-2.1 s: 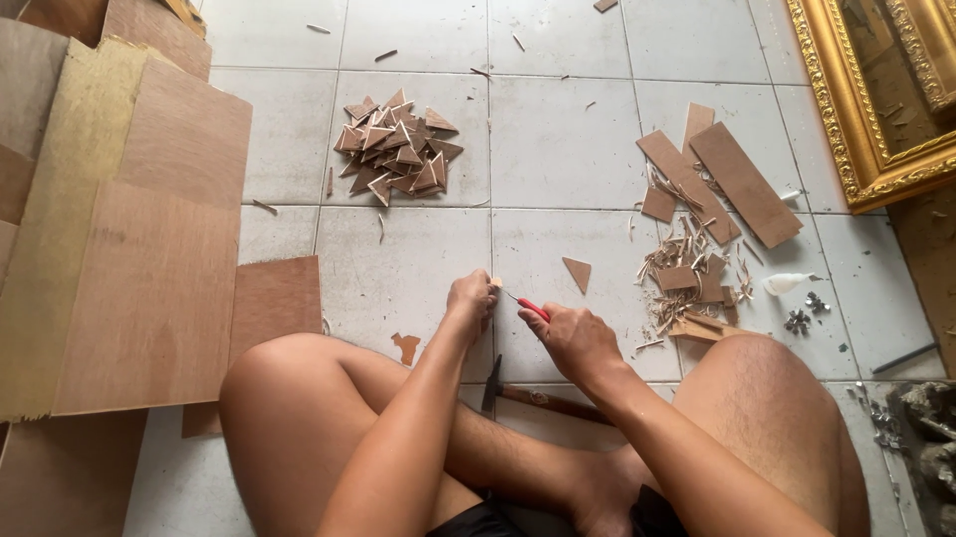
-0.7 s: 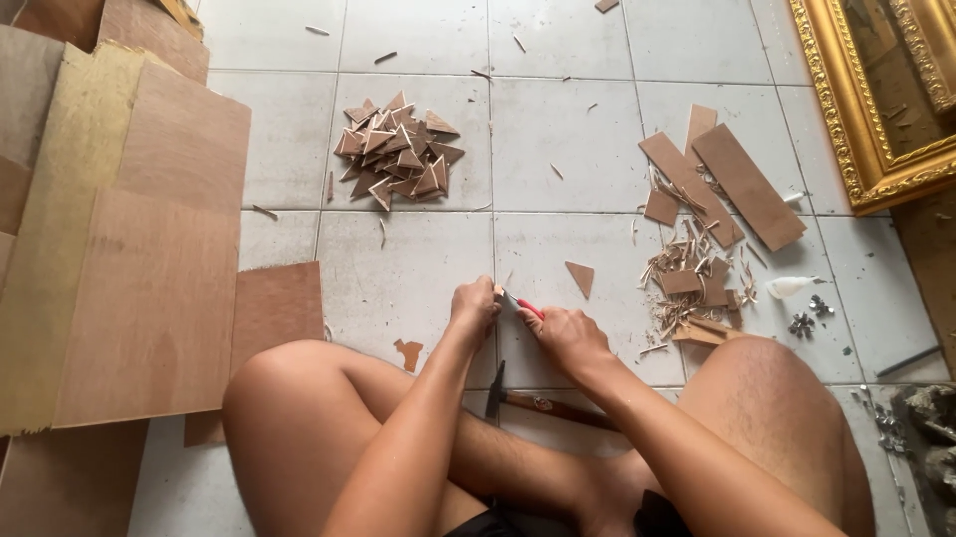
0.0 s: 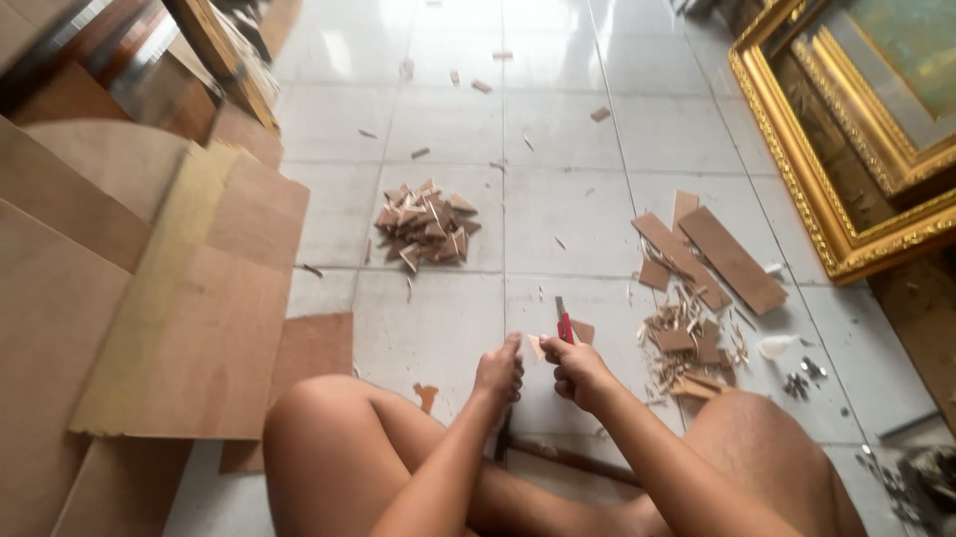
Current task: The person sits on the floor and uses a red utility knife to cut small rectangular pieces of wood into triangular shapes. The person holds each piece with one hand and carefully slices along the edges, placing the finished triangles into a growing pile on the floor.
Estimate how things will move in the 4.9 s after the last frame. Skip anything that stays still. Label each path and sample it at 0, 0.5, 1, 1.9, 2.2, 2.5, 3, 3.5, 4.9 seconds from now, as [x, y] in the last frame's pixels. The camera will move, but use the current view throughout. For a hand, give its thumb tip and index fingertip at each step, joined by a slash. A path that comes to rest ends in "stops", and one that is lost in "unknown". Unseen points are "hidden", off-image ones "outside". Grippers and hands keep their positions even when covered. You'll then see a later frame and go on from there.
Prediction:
red utility knife: [565, 325] [544, 277] [591, 322] [568, 317] [552, 333] [547, 347] [533, 362] [526, 360] [541, 342]
small plywood triangle: [584, 333] [588, 335] [592, 337] [532, 353] [529, 339] [505, 338] [495, 350] [498, 353] [504, 346]
left hand: [516, 333]/[521, 362] [478, 325]/[494, 350] [534, 348]/[539, 366] [534, 361]/[512, 335] [526, 337]/[511, 327] [507, 332]/[510, 353] [491, 351]/[493, 362] [490, 352]/[494, 362] [499, 349]/[508, 356]
right hand: [537, 339]/[546, 351] [521, 306]/[527, 298] [575, 345]/[586, 334] [547, 334]/[550, 334] [535, 353]/[537, 357] [537, 348]/[550, 372] [532, 360]/[546, 386] [523, 357]/[541, 382] [522, 356]/[529, 373]

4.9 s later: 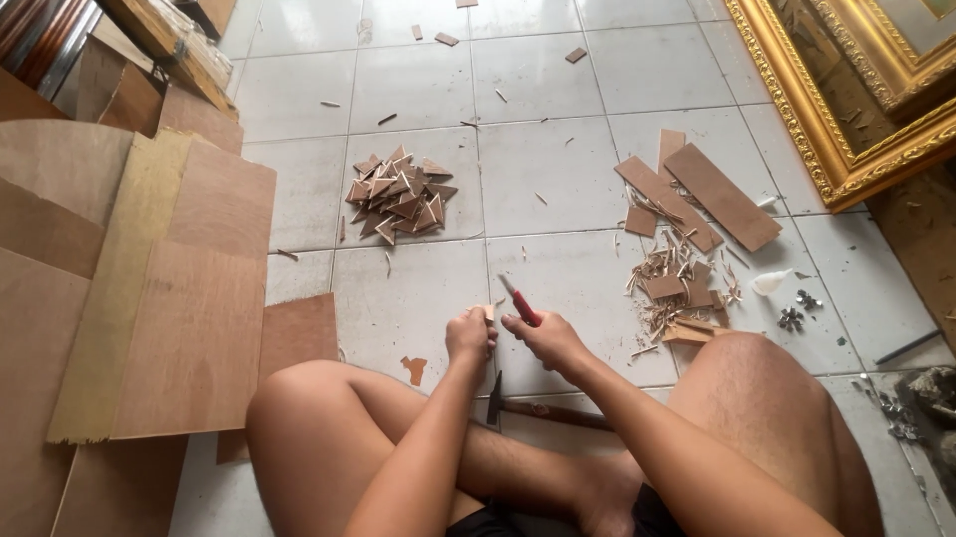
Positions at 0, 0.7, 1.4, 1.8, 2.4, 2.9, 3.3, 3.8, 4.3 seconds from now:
red utility knife: [521, 304] [520, 324] [516, 325] [511, 319] [576, 320] [557, 298] [566, 297] [503, 324] [549, 291]
small plywood triangle: [488, 312] [488, 310] [488, 309] [488, 309] [513, 317] [522, 320] [525, 321] [427, 300] [503, 311]
left hand: [483, 316]/[493, 322] [476, 309]/[490, 320] [478, 308]/[489, 319] [478, 308]/[490, 319] [508, 316]/[514, 330] [522, 316]/[522, 337] [525, 321]/[522, 335] [416, 305]/[436, 314] [495, 309]/[506, 316]
right hand: [503, 321]/[512, 337] [514, 320]/[538, 355] [511, 321]/[535, 353] [504, 317]/[532, 344] [576, 293]/[553, 326] [530, 316]/[539, 317] [542, 295]/[547, 317] [488, 300]/[472, 307] [533, 310]/[539, 310]

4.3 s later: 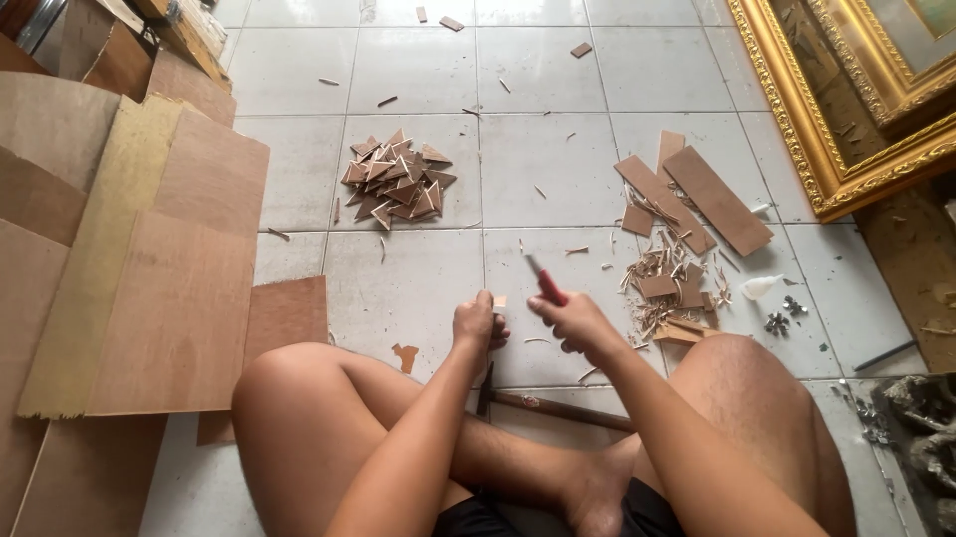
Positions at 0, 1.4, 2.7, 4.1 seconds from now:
red utility knife: [547, 285] [527, 320] [551, 295] [621, 244]
small plywood triangle: [499, 303] [503, 305] [525, 305] [441, 210]
left hand: [491, 300]/[501, 308] [488, 302]/[497, 312] [527, 302]/[526, 329] [559, 269]/[532, 232]
right hand: [529, 303]/[535, 303] [522, 320]/[544, 342] [522, 301]/[528, 317] [603, 255]/[605, 257]

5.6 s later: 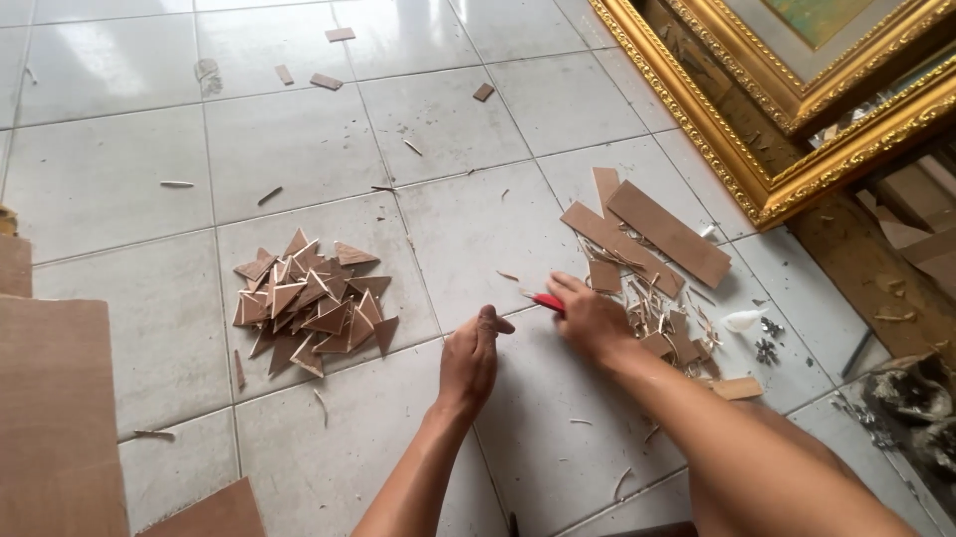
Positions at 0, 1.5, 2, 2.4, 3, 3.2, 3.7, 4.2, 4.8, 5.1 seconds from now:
red utility knife: [548, 301] [553, 327] [512, 337] [503, 333] [502, 331] [503, 331] [501, 330] [504, 331] [527, 369] [531, 375]
small plywood square: [605, 276] [493, 347] [493, 337] [487, 340] [487, 338] [488, 339] [488, 338] [490, 337] [500, 335] [501, 338]
left hand: [480, 305]/[512, 330] [476, 370]/[484, 346] [485, 349]/[493, 351] [493, 353]/[491, 350] [491, 351]/[487, 351] [493, 353]/[486, 351] [495, 356]/[486, 350] [496, 345]/[485, 349] stops
right hand: [560, 320]/[548, 287] [537, 328]/[531, 340] [515, 356]/[521, 352] [512, 352]/[519, 345] [513, 352]/[520, 344] [513, 351]/[520, 344] [511, 350]/[519, 341] [513, 358]/[523, 347] [545, 395]/[548, 387] [548, 402]/[549, 393]

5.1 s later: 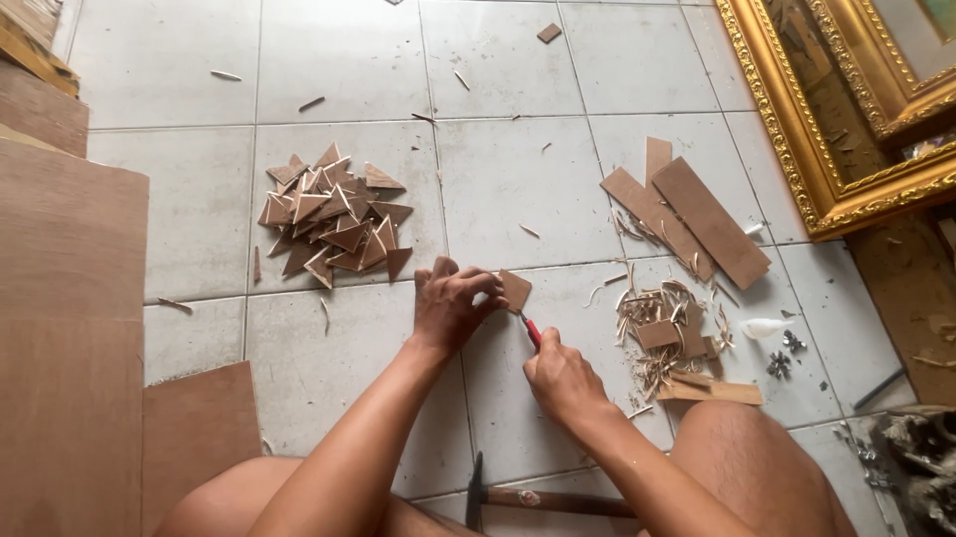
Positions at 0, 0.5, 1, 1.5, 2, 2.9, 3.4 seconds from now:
red utility knife: [532, 331] [550, 339] [543, 321] [514, 281] [512, 281] [549, 334] [565, 288]
small plywood square: [512, 291] [511, 290] [505, 285] [500, 283] [501, 284] [511, 289] [531, 297]
left hand: [507, 301]/[495, 296] [501, 307]/[495, 290] [475, 274]/[485, 259] [492, 295]/[489, 298] [497, 296]/[488, 298] [500, 294]/[493, 295] [526, 298]/[523, 297]
right hand: [542, 361]/[546, 352] [543, 354]/[543, 368] [540, 341]/[538, 350] [517, 302]/[523, 300] [514, 304]/[524, 298] [535, 369]/[543, 362] [528, 305]/[541, 304]

